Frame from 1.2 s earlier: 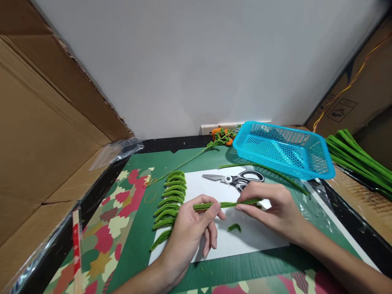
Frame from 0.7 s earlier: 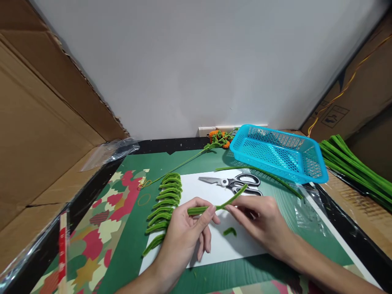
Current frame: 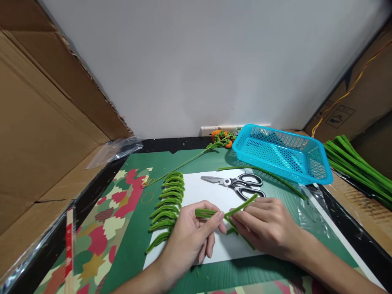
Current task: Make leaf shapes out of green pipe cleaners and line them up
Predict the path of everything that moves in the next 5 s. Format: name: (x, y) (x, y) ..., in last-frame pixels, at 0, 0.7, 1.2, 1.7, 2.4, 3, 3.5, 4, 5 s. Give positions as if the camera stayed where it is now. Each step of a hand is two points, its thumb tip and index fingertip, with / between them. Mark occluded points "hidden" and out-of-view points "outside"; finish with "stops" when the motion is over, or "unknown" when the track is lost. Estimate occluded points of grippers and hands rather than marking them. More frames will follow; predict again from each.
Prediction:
folded green pipe cleaner: (224, 216) (230, 230) (228, 218) (227, 215) (225, 219) (223, 220) (225, 244) (223, 220) (224, 218)
left hand: (226, 208)/(223, 223) (237, 232)/(227, 239) (230, 214)/(226, 225) (230, 214)/(225, 220) (228, 215)/(225, 223) (226, 216)/(223, 222) (216, 248)/(224, 252) (217, 221)/(220, 230) (223, 213)/(223, 222)
right hand: (236, 215)/(241, 227) (239, 239)/(245, 252) (236, 220)/(238, 233) (240, 218)/(231, 219) (239, 225)/(225, 216) (247, 239)/(226, 223) unknown

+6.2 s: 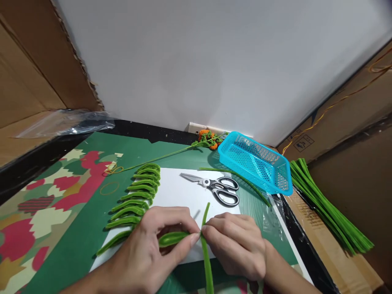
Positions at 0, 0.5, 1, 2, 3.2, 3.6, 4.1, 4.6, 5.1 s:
folded green pipe cleaner: (201, 234) (200, 224) (200, 227) (201, 207) (199, 218) (202, 225) (200, 220) stops
left hand: (197, 233)/(196, 244) (195, 225)/(199, 237) (203, 226)/(199, 231) (197, 201)/(189, 208) (212, 231)/(208, 232) (206, 235)/(201, 247) (213, 229)/(207, 231) (207, 221)/(201, 218) (202, 216)/(198, 230)
right hand: (215, 239)/(200, 236) (197, 230)/(205, 232) (197, 230)/(210, 237) (207, 216)/(201, 223) (202, 217)/(202, 228) (204, 213)/(212, 230) (209, 207)/(204, 201) (212, 205)/(218, 204) (205, 208)/(195, 208)

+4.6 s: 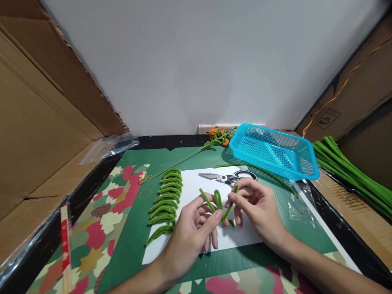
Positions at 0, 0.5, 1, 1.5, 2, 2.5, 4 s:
left hand: (226, 210)/(222, 208) (221, 207)/(221, 219) (219, 202)/(220, 219) (221, 202)/(220, 214) (226, 206)/(221, 216) (221, 203)/(219, 213) (225, 210)/(220, 220)
right hand: (228, 196)/(235, 195) (224, 199)/(215, 200) (223, 206)/(215, 216) (223, 200)/(219, 195) (223, 202)/(219, 199) (226, 202)/(220, 204) (229, 209)/(221, 210)

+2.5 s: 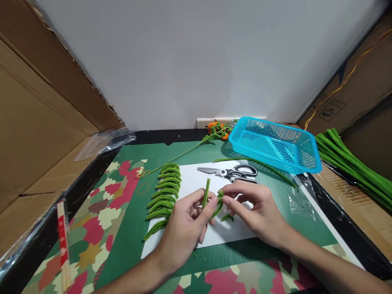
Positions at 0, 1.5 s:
left hand: (219, 199)/(218, 208) (223, 205)/(219, 215)

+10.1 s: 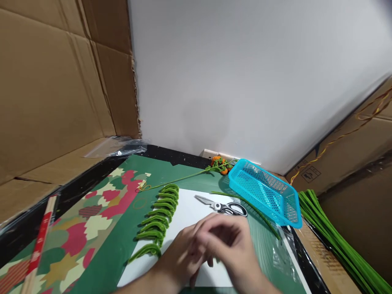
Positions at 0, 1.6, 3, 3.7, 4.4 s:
left hand: (219, 236)/(212, 238) (220, 229)/(216, 235) (220, 231)/(218, 242) (218, 233)/(218, 238) (217, 227)/(209, 243)
right hand: (192, 247)/(189, 248) (222, 215)/(220, 227) (265, 267)/(232, 267) (224, 226)/(215, 221) (221, 226)/(221, 229)

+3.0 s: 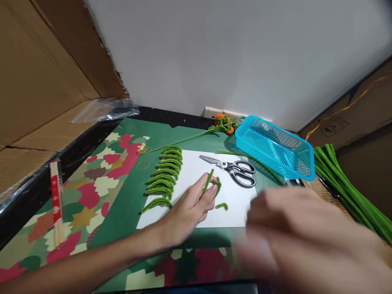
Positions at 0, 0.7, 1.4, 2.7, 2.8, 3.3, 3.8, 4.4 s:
left hand: (220, 186)/(218, 194) (218, 187)/(219, 191) (217, 182)/(210, 195) (219, 182)/(212, 191) stops
right hand: (277, 227)/(232, 222) (224, 180)/(214, 176) (222, 181)/(221, 183) (223, 184)/(220, 188) (224, 182)/(221, 187) (223, 187)/(222, 194) (221, 188)/(219, 188) (221, 189)/(218, 187)

